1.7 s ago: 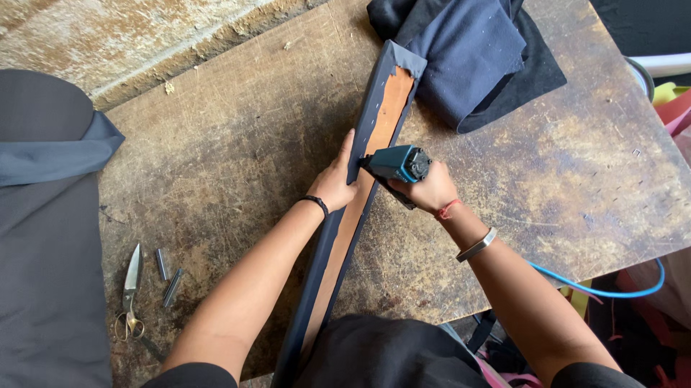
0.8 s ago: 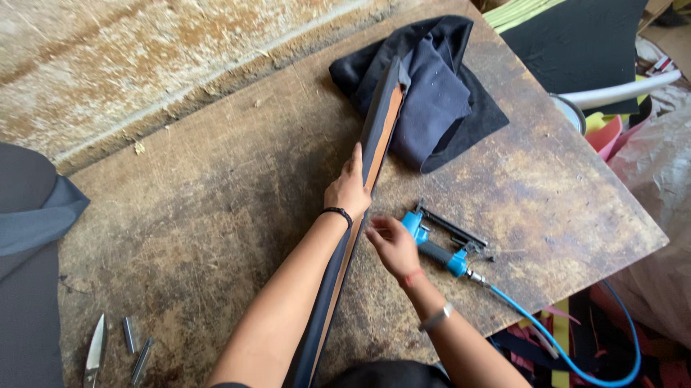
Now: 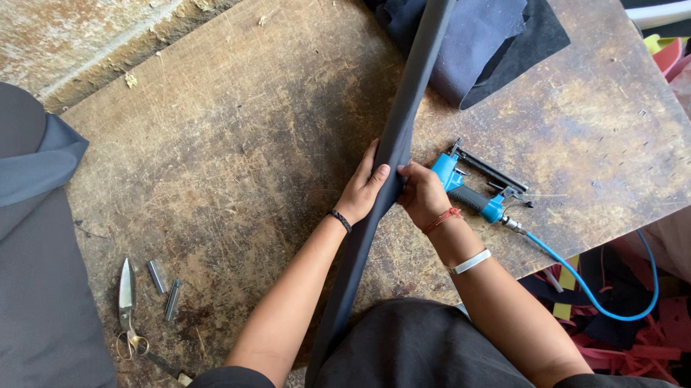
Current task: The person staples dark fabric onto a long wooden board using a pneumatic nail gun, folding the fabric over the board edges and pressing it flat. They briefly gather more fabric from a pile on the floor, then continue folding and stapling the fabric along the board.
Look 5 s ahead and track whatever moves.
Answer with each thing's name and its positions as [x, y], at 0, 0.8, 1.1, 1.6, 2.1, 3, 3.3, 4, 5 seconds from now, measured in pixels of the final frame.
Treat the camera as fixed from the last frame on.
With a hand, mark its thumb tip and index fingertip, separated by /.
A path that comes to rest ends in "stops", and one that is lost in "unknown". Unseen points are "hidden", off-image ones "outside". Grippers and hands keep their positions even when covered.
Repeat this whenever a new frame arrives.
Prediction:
long wooden board wrapped in dark fabric: [384, 178] [378, 154] [387, 155] [371, 165] [370, 166] [376, 175] [377, 167] [387, 167] [374, 171]
blue pneumatic staple gun: [475, 185] [475, 185] [475, 185] [475, 185] [443, 149] [411, 161] [475, 166] [481, 175] [481, 175]
left hand: [384, 168]/[376, 140] [409, 130]/[399, 87] [376, 172]/[372, 144] [367, 156]/[353, 102] [372, 155]/[365, 102] [373, 170]/[368, 104] [373, 149]/[372, 94] [397, 182]/[375, 143] [356, 205]/[340, 158]
right hand: [403, 166]/[393, 162] [400, 132]/[385, 131] [408, 121]/[391, 128] [400, 155]/[410, 158] [437, 172]/[453, 155] [408, 177]/[435, 178] [440, 185]/[454, 155] [382, 214]/[382, 217] [389, 201]/[401, 195]

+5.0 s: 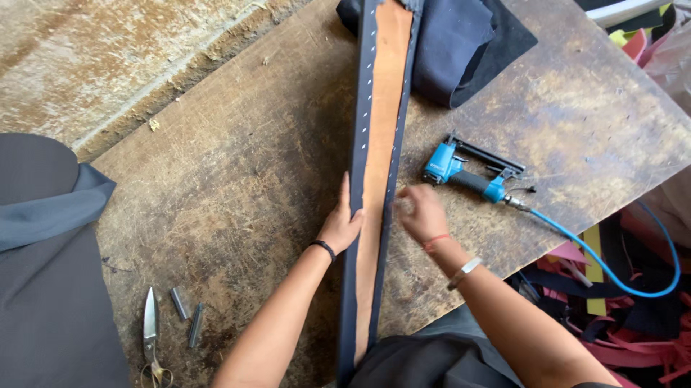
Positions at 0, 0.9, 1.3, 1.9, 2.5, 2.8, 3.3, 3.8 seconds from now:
long wooden board wrapped in dark fabric: [375, 178] [390, 173] [389, 176] [385, 165] [410, 148] [407, 160] [402, 148] [402, 143]
blue pneumatic staple gun: [471, 172] [430, 166] [421, 194] [480, 169] [510, 169] stops
left hand: [362, 211]/[342, 170] [387, 212]/[374, 165] [383, 217]/[371, 164] [374, 204]/[365, 171] [420, 178]/[390, 149] [389, 209]/[389, 191] [415, 204]/[391, 169] [404, 217]/[383, 174]
right hand: [392, 203]/[401, 196] [432, 181]/[432, 175] [425, 210]/[438, 206] [470, 188]/[479, 158] [414, 204]/[411, 208] [421, 179]/[411, 189] [409, 178]/[402, 189] [459, 193]/[472, 173]

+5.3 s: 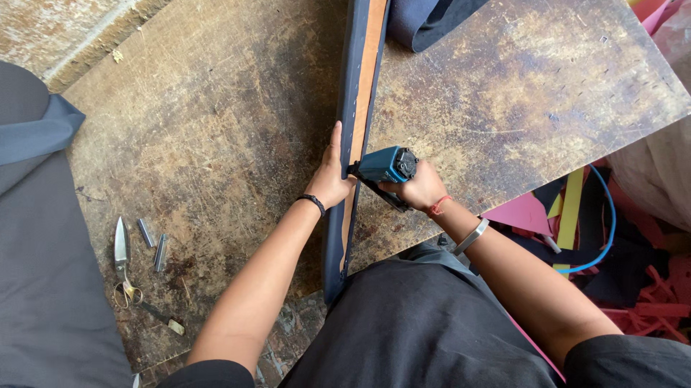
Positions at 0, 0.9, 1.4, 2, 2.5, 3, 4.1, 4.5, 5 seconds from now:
long wooden board wrapped in dark fabric: [357, 108] [351, 131] [352, 154] [357, 137] [349, 98] [339, 80] [340, 111] [343, 125] [339, 153]
blue pneumatic staple gun: [384, 170] [447, 153] [447, 153] [447, 153] [447, 153] [425, 135] [356, 196] [364, 233] [364, 261]
left hand: [353, 178]/[336, 121] [361, 183]/[335, 145] [353, 272]/[331, 225] [351, 229]/[332, 188] [345, 215]/[328, 177] [346, 207]/[314, 172] [354, 214]/[321, 178] [360, 247]/[333, 207] [328, 243]/[332, 211]
right hand: [384, 187]/[397, 182] [348, 217]/[346, 225] [368, 189]/[360, 196] [372, 193]/[369, 202] [347, 182]/[345, 190] [426, 151]/[439, 102] [366, 210]/[389, 198] [376, 248]/[398, 231] [387, 271]/[379, 251]

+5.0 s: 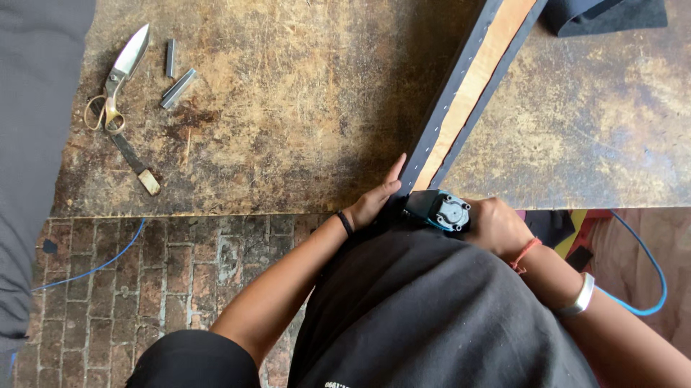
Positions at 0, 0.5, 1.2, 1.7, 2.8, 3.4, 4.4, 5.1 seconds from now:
long wooden board wrapped in dark fabric: [464, 92] [455, 98] [490, 28] [509, 29] [534, 4] [73, 216] outside outside
blue pneumatic staple gun: [439, 211] [440, 213] [567, 146] [593, 146] [593, 146] hidden hidden hidden
left hand: [396, 180]/[404, 156] [387, 170]/[398, 155] [384, 188]/[370, 174] [366, 195]/[356, 157] [293, 163]/[289, 194] outside outside outside
right hand: [455, 232]/[451, 211] [463, 236]/[463, 213] [545, 171]/[566, 139] [520, 129]/[522, 121] [483, 78]/[422, 109] [128, 224]/[109, 195] outside outside

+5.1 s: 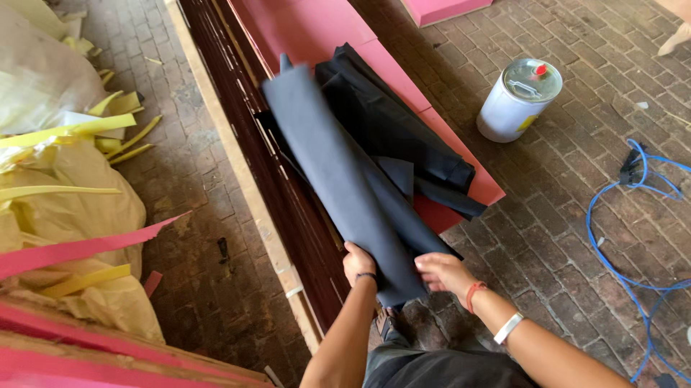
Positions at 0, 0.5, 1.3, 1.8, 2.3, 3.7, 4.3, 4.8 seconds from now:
long wooden board wrapped in dark fabric: [340, 178] [318, 165] [318, 165] [318, 165] [318, 165] hidden hidden hidden
long panel with loose dark fabric: [399, 124] [399, 124] [399, 124] [378, 126] [452, 123] outside outside outside
left hand: [346, 242]/[359, 257] [372, 231]/[372, 236] [414, 233]/[410, 237] [419, 253]/[414, 256] [423, 233]/[422, 235] outside outside outside
right hand: [420, 262]/[417, 263] [456, 216]/[452, 219] [414, 161]/[427, 171] [414, 142]/[419, 138] [534, 141]/[527, 140] outside outside outside

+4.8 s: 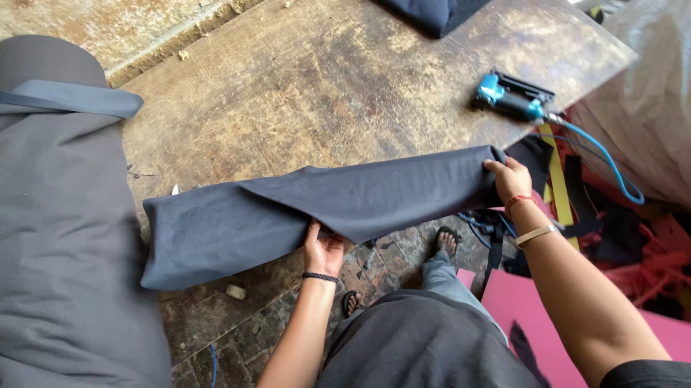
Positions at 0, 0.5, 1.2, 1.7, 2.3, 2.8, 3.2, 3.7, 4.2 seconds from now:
long panel with loose dark fabric: [329, 210] [337, 200] [363, 176] [363, 170] [378, 170] [382, 176] [370, 185] [368, 197] [367, 196]
left hand: [315, 213]/[322, 208] [334, 206]/[333, 201] [327, 232]/[333, 236] [258, 268]/[258, 282] [262, 283]/[258, 290] [252, 267]/[234, 263] [345, 217]/[326, 196] [352, 201]/[327, 187] [432, 159]/[414, 138]
right hand: [485, 160]/[488, 162] [461, 115]/[471, 115] [457, 88]/[461, 77] [369, 171]/[365, 161] [374, 165]/[377, 154] [380, 181]/[376, 159] [343, 223]/[330, 200] [440, 137]/[447, 113] [464, 100]/[465, 102]

